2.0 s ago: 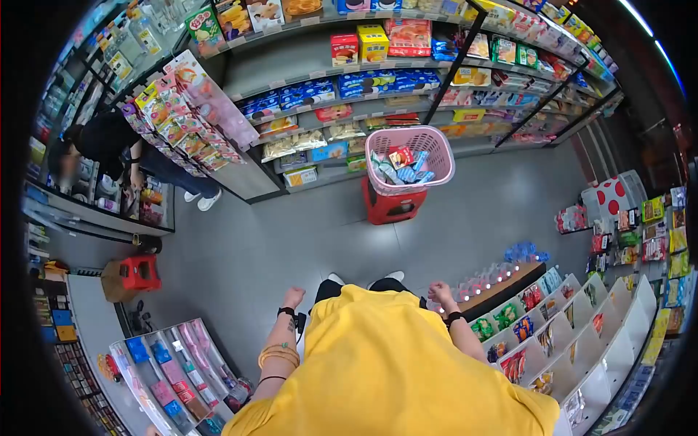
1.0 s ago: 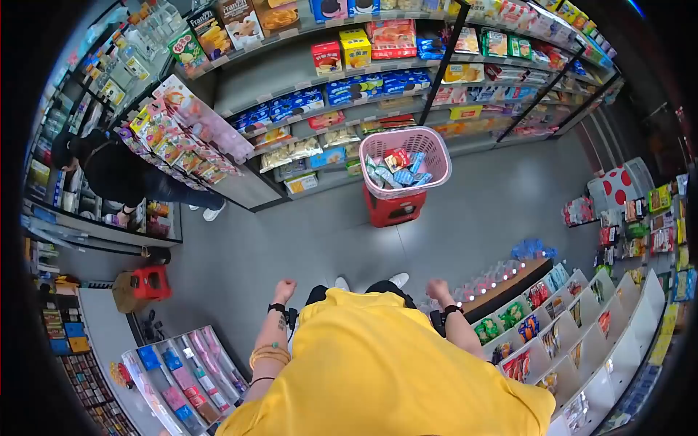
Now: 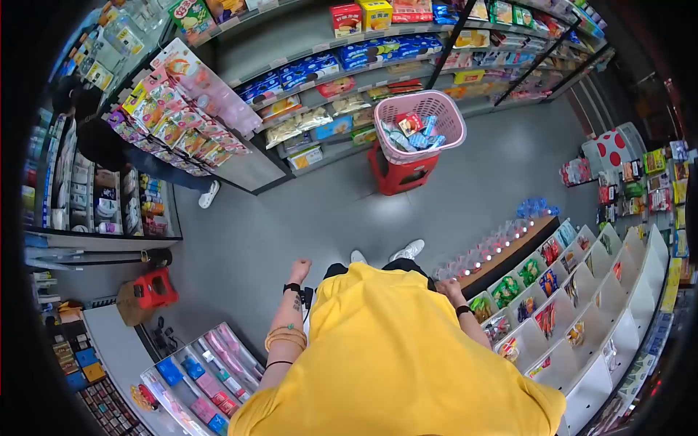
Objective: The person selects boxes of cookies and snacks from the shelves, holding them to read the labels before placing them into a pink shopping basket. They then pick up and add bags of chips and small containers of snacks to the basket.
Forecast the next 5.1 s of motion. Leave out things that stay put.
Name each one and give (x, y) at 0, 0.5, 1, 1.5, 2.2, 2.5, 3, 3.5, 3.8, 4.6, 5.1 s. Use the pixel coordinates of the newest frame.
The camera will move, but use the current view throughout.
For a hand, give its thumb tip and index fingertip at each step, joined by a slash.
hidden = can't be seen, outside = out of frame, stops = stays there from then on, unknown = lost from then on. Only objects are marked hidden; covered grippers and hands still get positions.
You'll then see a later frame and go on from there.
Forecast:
left hand: (310, 261)/(309, 262) (314, 273)/(314, 280) (323, 243)/(322, 245) (317, 285)/(318, 288) (315, 269)/(317, 272) (317, 279)/(318, 284) (313, 276)/(317, 284) (318, 273)/(315, 282) (317, 284)/(315, 285) (320, 281)/(318, 284) (320, 275)/(321, 282)
right hand: (442, 281)/(441, 283) (446, 266)/(446, 267) (453, 267)/(453, 268) (445, 259)/(446, 261) (444, 274)/(444, 275) stops

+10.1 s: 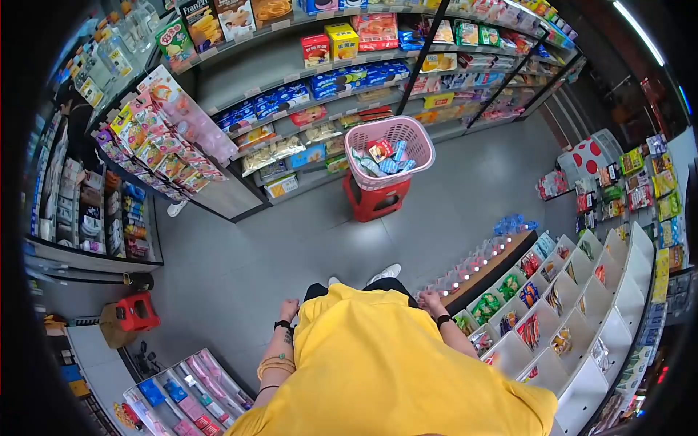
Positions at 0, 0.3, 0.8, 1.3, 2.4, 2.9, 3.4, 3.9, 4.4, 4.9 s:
left hand: (297, 298)/(296, 303) (297, 299)/(297, 303) (299, 299)/(299, 304) (298, 299)/(297, 304) (288, 298)/(287, 303) (291, 295)/(290, 300) (291, 296)/(290, 302) (283, 294)/(282, 299) (280, 273)/(279, 279) (300, 245)/(301, 251)
right hand: (419, 294)/(422, 297) (420, 294)/(422, 297) (420, 297)/(422, 299) (420, 303)/(420, 306) (411, 309)/(412, 311) (412, 307)/(412, 310) (413, 299)/(413, 303) (407, 280)/(408, 282) (412, 275)/(413, 277) (426, 166)/(425, 167)

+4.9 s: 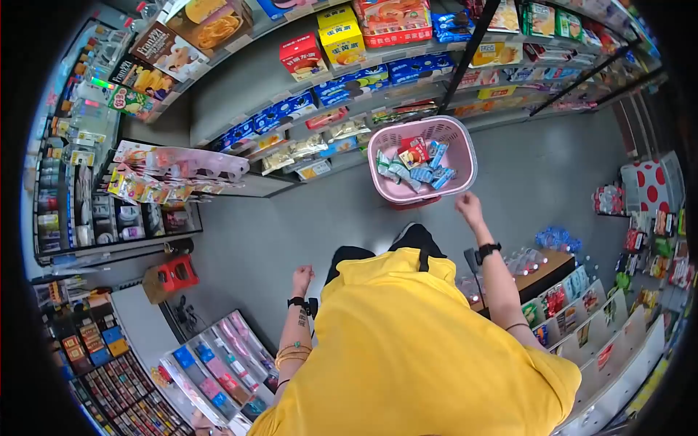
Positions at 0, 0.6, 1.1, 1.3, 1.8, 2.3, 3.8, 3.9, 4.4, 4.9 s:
red Orion pie box: (412, 154) (412, 154) (402, 150) (404, 149) (394, 151) (347, 201) (299, 241) (301, 234) (333, 187) (367, 199)
red Orion pie box: hidden hidden hidden hidden (403, 132) (403, 132) (405, 141) (410, 139) (424, 187) (407, 179)
left hand: (309, 266)/(311, 270) (332, 297)/(335, 304) (314, 262)/(315, 269) (312, 246)/(312, 253) (340, 211)/(333, 203) (352, 209)/(342, 196) (305, 240)/(291, 238) (306, 234)/(291, 231) (333, 188)/(314, 170) (369, 197)/(351, 174)
right hand: (458, 199)/(457, 199) (419, 163)/(421, 141) (410, 158)/(413, 141) (413, 160)/(415, 140) (391, 162)/(390, 140) (384, 164)/(382, 156) (412, 152)/(406, 147) (415, 154)/(407, 143) (432, 182)/(434, 154) (418, 164)/(408, 150)

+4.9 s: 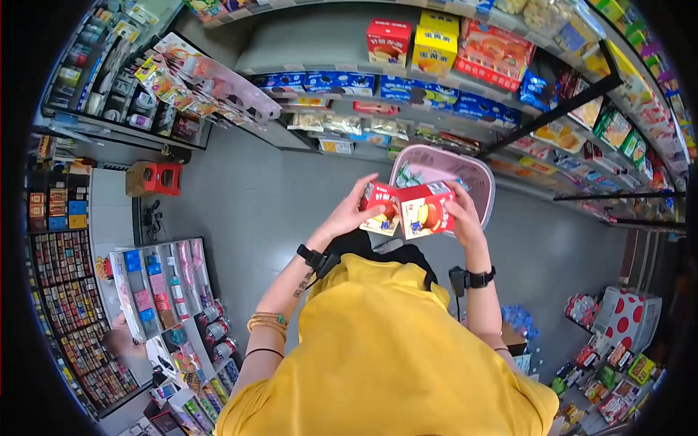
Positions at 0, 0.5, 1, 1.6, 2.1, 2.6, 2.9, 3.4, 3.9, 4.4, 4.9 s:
red Orion pie box: (380, 208) (377, 208) (372, 196) (361, 183) (363, 190) (370, 192) (389, 214) (397, 239) (380, 231) (379, 198) (310, 97)
red Orion pie box: (426, 209) (424, 215) (408, 204) (390, 191) (394, 193) (396, 191) (412, 213) (423, 237) (405, 234) (390, 224) (325, 119)
left hand: (384, 209)/(377, 177) (373, 201)/(364, 173) (366, 185)/(364, 163) (361, 173)/(357, 155) (380, 224)/(368, 155) (386, 220)/(381, 159) (393, 235)/(390, 177) (392, 248)/(392, 202) (386, 242)/(374, 206) (387, 232)/(372, 191) (318, 115)/(294, 91)
right hand: (445, 203)/(441, 184) (447, 193)/(434, 186) (417, 203)/(412, 175) (400, 177)/(392, 171) (411, 169)/(384, 161) (415, 169)/(387, 166) (428, 194)/(412, 195) (438, 224)/(426, 226) (417, 222)/(410, 223) (391, 225)/(397, 190) (443, 212)/(440, 200)

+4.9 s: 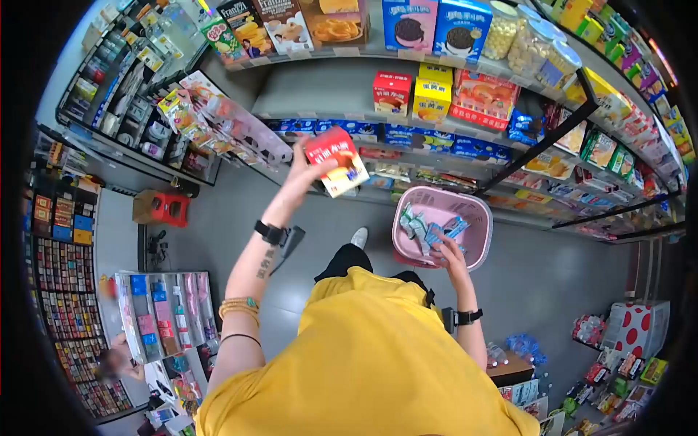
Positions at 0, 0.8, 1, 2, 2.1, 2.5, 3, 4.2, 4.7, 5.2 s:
red Orion pie box: (326, 145) (327, 68) hidden hidden hidden hidden hidden hidden hidden hidden
red Orion pie box: (339, 165) (342, 79) (361, 74) hidden hidden hidden hidden hidden hidden hidden
left hand: (334, 162)/(311, 138) (337, 73)/(324, 58) (361, 70)/(360, 66) (371, 63)/(380, 61) (377, 63)/(386, 62) (386, 63)/(396, 63) (394, 64)/(405, 66) (364, 130)/(363, 122) (330, 214)/(327, 207) (359, 205)/(354, 202)
right hand: (443, 246)/(440, 236) (440, 251)/(441, 250) (436, 258)/(437, 258) (432, 293)/(433, 293) (430, 295)/(431, 296) (416, 305)/(417, 306) (415, 307)/(415, 309) (444, 307)/(466, 433) unknown

